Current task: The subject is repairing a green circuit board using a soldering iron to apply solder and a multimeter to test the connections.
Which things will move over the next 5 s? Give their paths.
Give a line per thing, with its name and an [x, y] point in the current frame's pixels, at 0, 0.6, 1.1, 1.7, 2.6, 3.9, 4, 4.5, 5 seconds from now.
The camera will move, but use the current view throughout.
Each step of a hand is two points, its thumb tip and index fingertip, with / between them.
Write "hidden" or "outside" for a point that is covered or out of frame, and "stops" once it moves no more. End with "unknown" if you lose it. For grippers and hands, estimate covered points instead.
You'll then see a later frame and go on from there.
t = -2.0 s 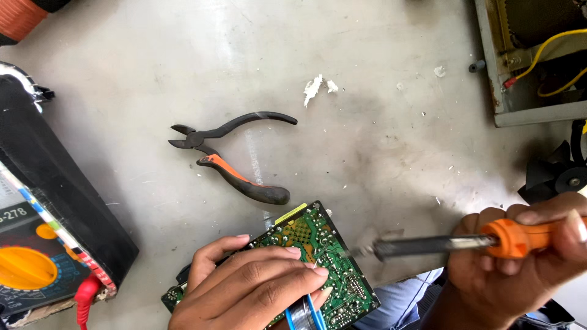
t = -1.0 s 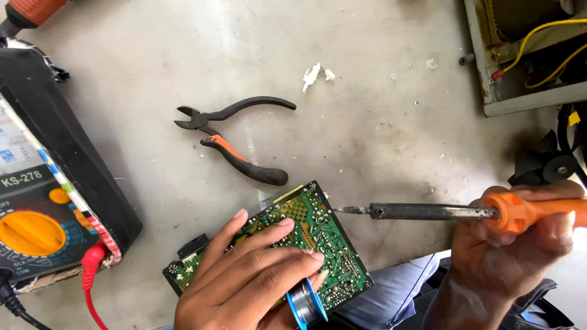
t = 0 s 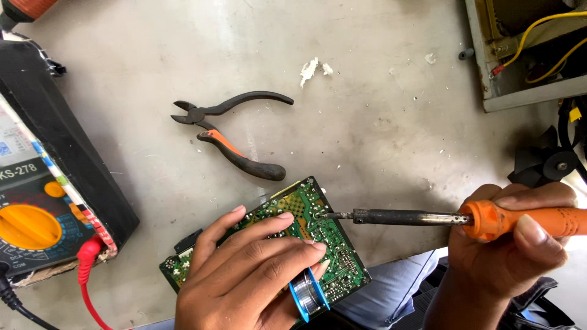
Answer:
orange-handled soldering iron: [477, 220] [478, 221] [479, 221] [478, 222] [500, 219] [487, 236] [487, 240] [472, 246] [465, 247]
blue solder wire spool: [309, 294] [306, 293] [308, 291] [309, 289] [310, 288] [276, 301] [281, 304] stops
left hand: [311, 257]/[321, 251] [305, 255]/[319, 248] [300, 255]/[319, 247] [289, 255]/[318, 246] [283, 256]/[320, 245] [263, 261]/[289, 264] [273, 273]/[292, 264] stops
right hand: [522, 226]/[511, 211] [525, 230]/[512, 213] [527, 230]/[513, 216] [529, 229]/[514, 216] [549, 221]/[527, 210] [537, 246]/[516, 225] [539, 249]/[514, 228] [523, 253]/[505, 232] [518, 249]/[494, 236]

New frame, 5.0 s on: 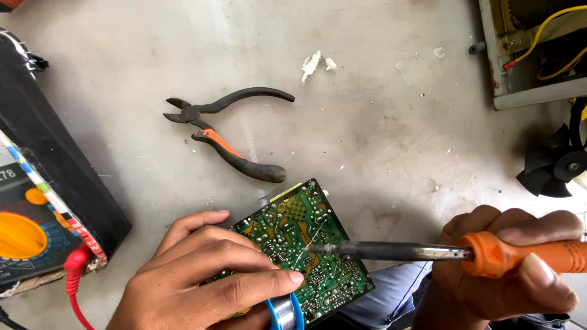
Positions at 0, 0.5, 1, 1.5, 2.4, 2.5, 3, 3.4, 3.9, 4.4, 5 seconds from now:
orange-handled soldering iron: [477, 254] [557, 225] [570, 216] [568, 210] [553, 251] [570, 267] outside outside outside [448, 286] [482, 256]
blue solder wire spool: [285, 313] [294, 239] [294, 110] stops
green circuit board: [272, 271] [272, 271] [272, 271] [272, 271] [284, 276] [280, 269] [271, 268] [278, 304] [265, 292] [271, 282] [319, 319]
left hand: [279, 286]/[297, 278] [247, 213]/[301, 223] [317, 233]/[297, 243] [318, 219]/[291, 237] [314, 210]/[291, 233] [305, 207]/[287, 230] [295, 198]/[280, 220] [313, 206]/[287, 232] [296, 185]/[280, 218] [259, 229]/[248, 199] [219, 222]/[229, 206]
right hand: [537, 259]/[508, 243] outside/[558, 240] outside/[566, 245] outside/[582, 233] [586, 281]/[581, 273] [586, 277]/outside outside outside outside outside/[471, 305] [501, 301]/[520, 276]

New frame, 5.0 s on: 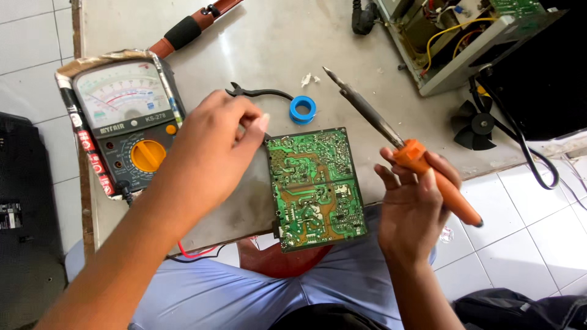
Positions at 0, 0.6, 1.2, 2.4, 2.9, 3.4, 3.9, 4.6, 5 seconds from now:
orange-handled soldering iron: [406, 151] [385, 254] [441, 108] [435, 156] [404, 205] [388, 194] [379, 188] stops
green circuit board: [316, 188] [310, 189] [328, 152] stops
left hand: [262, 120]/[265, 126] [288, 136]/[285, 151] [275, 151]/[270, 166] [280, 146]/[276, 159] [276, 151]/[273, 161] [277, 147]/[274, 159] [272, 149]/[272, 158] [272, 151]/[274, 161] [273, 150]/[274, 162]
right hand: [423, 175]/[430, 159] [402, 293]/[410, 274] [453, 136]/[461, 123] [455, 181]/[460, 164] [411, 209]/[427, 198] [412, 193]/[412, 192] [403, 191]/[398, 183] [398, 185]/[394, 178] [403, 192]/[402, 184]

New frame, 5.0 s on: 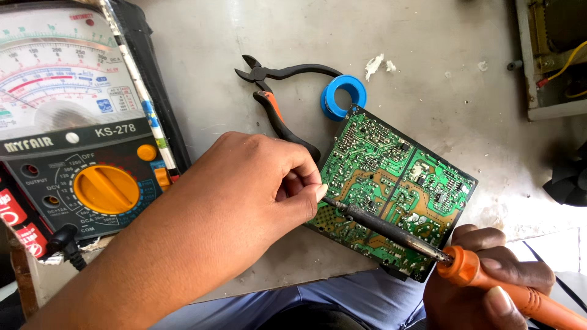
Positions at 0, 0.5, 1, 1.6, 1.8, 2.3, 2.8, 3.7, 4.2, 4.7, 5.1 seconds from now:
orange-handled soldering iron: [455, 263] [453, 263] [454, 262] [456, 250] [459, 248] [459, 248] [457, 248] [480, 257] [469, 250] [459, 243] [459, 244]
blue solder wire spool: [344, 97] [344, 97] [344, 97] [344, 97] [344, 97] [344, 97] [344, 97] [328, 207] [300, 239] [303, 242] [305, 235]
left hand: [313, 190]/[311, 206] [311, 192]/[310, 204] [301, 198]/[306, 209] [306, 197]/[314, 203] [306, 196]/[323, 178] [264, 182]/[324, 193] [236, 173]/[279, 210] [328, 223]/[356, 181] [304, 241]/[307, 219] [308, 245]/[308, 222] [313, 239]/[310, 213]
right hand: [499, 295]/[495, 275] [494, 296]/[496, 281] [494, 294]/[490, 276] [491, 280]/[503, 267] [493, 273]/[502, 260] [490, 272]/[491, 258] [498, 276]/[489, 254] [518, 277]/[514, 266] [511, 271]/[500, 259] [504, 264]/[498, 253] [504, 266]/[495, 256]

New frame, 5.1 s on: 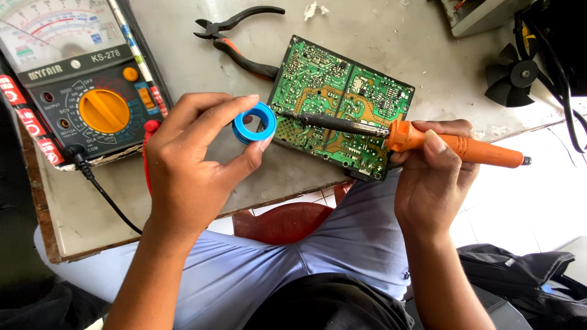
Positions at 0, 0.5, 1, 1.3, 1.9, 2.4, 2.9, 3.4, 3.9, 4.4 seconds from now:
blue solder wire spool: [254, 123] [253, 121] [255, 121] [255, 121] [255, 120] [246, 113] [243, 56] [223, 50] stops
left hand: [263, 129]/[251, 98] [262, 128]/[250, 97] [262, 126]/[253, 97] [263, 126]/[254, 97] [261, 123]/[254, 96] [258, 119]/[243, 91] [242, 71]/[235, 65] [257, 93]/[256, 99] [242, 100]/[254, 115] [245, 106]/[243, 121]
right hand: [430, 139]/[425, 137] [430, 138]/[427, 135] [431, 139]/[428, 134] [431, 138]/[425, 133] [432, 137]/[424, 134] [429, 137]/[424, 135] [426, 138]/[426, 137] [426, 138]/[420, 133] [431, 127]/[417, 133] [435, 125]/[423, 134]

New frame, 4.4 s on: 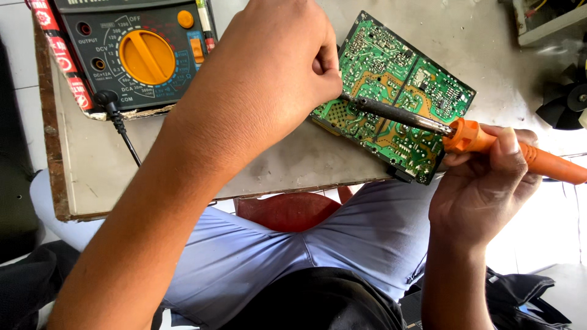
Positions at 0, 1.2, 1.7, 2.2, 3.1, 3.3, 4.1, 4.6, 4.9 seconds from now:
orange-handled soldering iron: [458, 134] [457, 134] [456, 132] [453, 131] [452, 131] [453, 131] [455, 131] [472, 135] [467, 136]
left hand: [307, 79]/[303, 96] [271, 65]/[291, 84] [275, 59]/[297, 81] [303, 15]/[302, 79] [284, 18]/[302, 79] [292, 23]/[301, 79] [287, 26]/[297, 85] [287, 24]/[303, 80] [281, 27]/[302, 78]
right hand: [507, 134]/[488, 142] [503, 134]/[484, 140] [499, 136]/[485, 141] [501, 133]/[484, 133] [498, 132]/[482, 136] [496, 132]/[478, 133] [501, 130]/[485, 137] [516, 137]/[500, 138] [512, 138]/[493, 136]

